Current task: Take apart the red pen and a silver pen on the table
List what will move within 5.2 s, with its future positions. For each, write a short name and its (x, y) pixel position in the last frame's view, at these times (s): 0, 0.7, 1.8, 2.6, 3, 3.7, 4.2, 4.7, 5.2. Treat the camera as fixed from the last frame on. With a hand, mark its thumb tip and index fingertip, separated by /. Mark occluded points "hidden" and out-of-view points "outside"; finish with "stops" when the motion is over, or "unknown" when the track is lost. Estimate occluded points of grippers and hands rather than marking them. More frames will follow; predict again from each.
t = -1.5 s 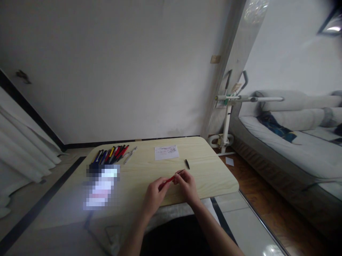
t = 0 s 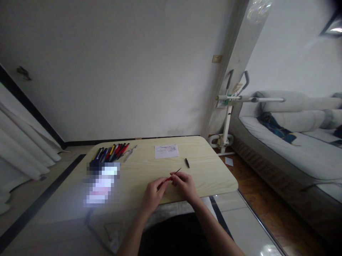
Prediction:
red pen barrel with refill: (167, 181) (167, 181) (167, 180) (164, 177) (159, 176) stops
left hand: (168, 183)/(172, 180) (169, 183)/(171, 179) (169, 183)/(172, 181) (166, 180)/(167, 179) stops
right hand: (173, 176)/(170, 176) (179, 171)/(176, 171) (178, 173)/(175, 177) (176, 174)/(173, 172) (190, 171)/(188, 165) (184, 173)/(186, 162) (187, 172)/(187, 167) (185, 176)/(182, 171) (194, 178)/(190, 171)

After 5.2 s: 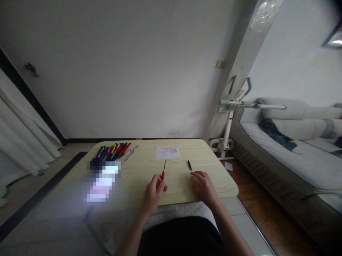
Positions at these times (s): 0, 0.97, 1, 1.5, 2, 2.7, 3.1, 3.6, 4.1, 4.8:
red pen barrel with refill: (162, 176) (159, 174) (158, 174) (156, 174) (161, 175) (164, 176) (167, 180) (167, 180) (162, 176) (160, 175)
left hand: (165, 181)/(165, 181) (161, 178)/(162, 178) (161, 178)/(162, 178) (160, 177)/(159, 175) (163, 180)/(163, 176) (166, 182)/(166, 182) (169, 184)/(168, 184) (168, 184)/(168, 184) (164, 180)/(165, 180) (163, 180)/(162, 177)
right hand: (194, 180)/(190, 173) (193, 182)/(191, 183) (193, 183)/(191, 184) (186, 187)/(180, 186) (179, 181)/(177, 180) (182, 181)/(182, 181) (183, 180)/(183, 180) stops

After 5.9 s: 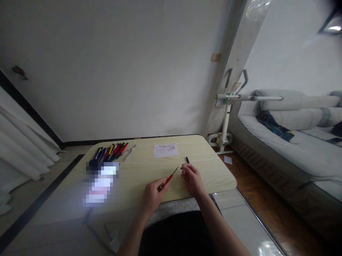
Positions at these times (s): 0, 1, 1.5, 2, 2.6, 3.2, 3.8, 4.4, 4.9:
red pen barrel with refill: (168, 180) (168, 182) (169, 181) (168, 180) (168, 180) (169, 180) (168, 179) (162, 174) (163, 175)
left hand: (169, 185)/(171, 181) (169, 185)/(172, 182) (169, 185)/(172, 183) (169, 184)/(172, 181) (168, 183)/(171, 180) (167, 184)/(172, 180) (167, 183)/(170, 181) (162, 180)/(164, 179) (163, 180)/(165, 179)
right hand: (184, 167)/(184, 167) (187, 167)/(186, 166) (183, 169)/(182, 168) (180, 172)/(179, 172) (178, 174)/(177, 174) (178, 174)/(177, 176) (179, 174)/(177, 172) (180, 185)/(176, 181) (181, 203)/(178, 193)

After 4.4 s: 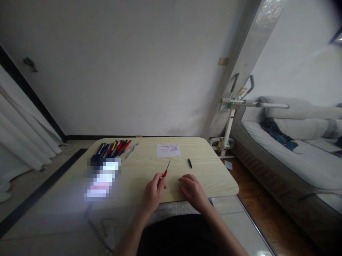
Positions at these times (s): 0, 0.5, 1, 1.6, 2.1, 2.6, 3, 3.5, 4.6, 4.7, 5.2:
right hand: (182, 186)/(179, 182) (182, 204)/(180, 195) (182, 201)/(180, 199) (191, 200)/(190, 199) (198, 219)/(198, 202) (203, 215)/(214, 199) (193, 214)/(211, 198) (190, 220)/(207, 200) (187, 204)/(185, 205) (186, 203)/(185, 206) (185, 201)/(181, 208)

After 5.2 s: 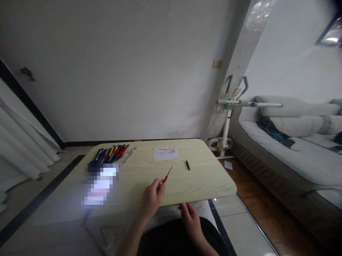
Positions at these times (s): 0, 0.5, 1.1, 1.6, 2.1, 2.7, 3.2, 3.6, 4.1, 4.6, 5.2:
black pen grip section: (188, 165) (188, 165) (188, 165) (180, 169) (182, 169) (185, 171) (185, 172) (185, 172) (183, 173) (180, 176) (177, 179)
right hand: (183, 204)/(180, 211) (180, 221)/(179, 223) (188, 169)/(191, 165) (184, 171)/(186, 170) (187, 171)/(190, 170) (191, 168)/(189, 171) (191, 168)/(190, 170) (191, 168)/(190, 171) (190, 169)/(187, 171) (185, 171)/(184, 174) (181, 176)/(180, 176)

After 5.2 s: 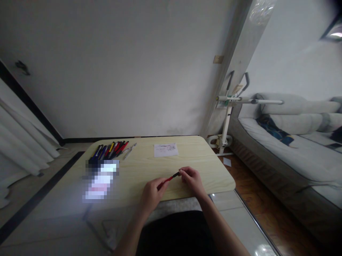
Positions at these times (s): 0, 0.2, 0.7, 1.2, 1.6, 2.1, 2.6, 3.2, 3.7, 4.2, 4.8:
red pen barrel with refill: (167, 180) (167, 180) (166, 180) (166, 180) (165, 179) (160, 176) (160, 176) (159, 176) (158, 176) (160, 176) (157, 175)
left hand: (168, 183)/(171, 181) (168, 183)/(171, 181) (168, 182)/(171, 180) (168, 183)/(171, 181) (167, 182)/(167, 178) (157, 176)/(155, 175) (158, 176)/(159, 178) (159, 176)/(159, 183) (158, 175)/(158, 183) (159, 177)/(159, 181) (155, 176)/(155, 185)
right hand: (181, 171)/(180, 172) (180, 172)/(180, 172) (180, 173)/(179, 173) (180, 172)/(179, 175) (180, 172)/(180, 172) (178, 175)/(178, 173) (178, 177)/(178, 174) (177, 176)/(177, 174) (176, 176)/(175, 177) (178, 174)/(177, 176) (175, 177)/(175, 173)

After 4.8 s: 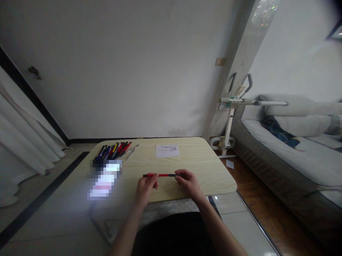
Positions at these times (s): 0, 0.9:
left hand: (157, 176)/(157, 184) (162, 177)/(164, 181)

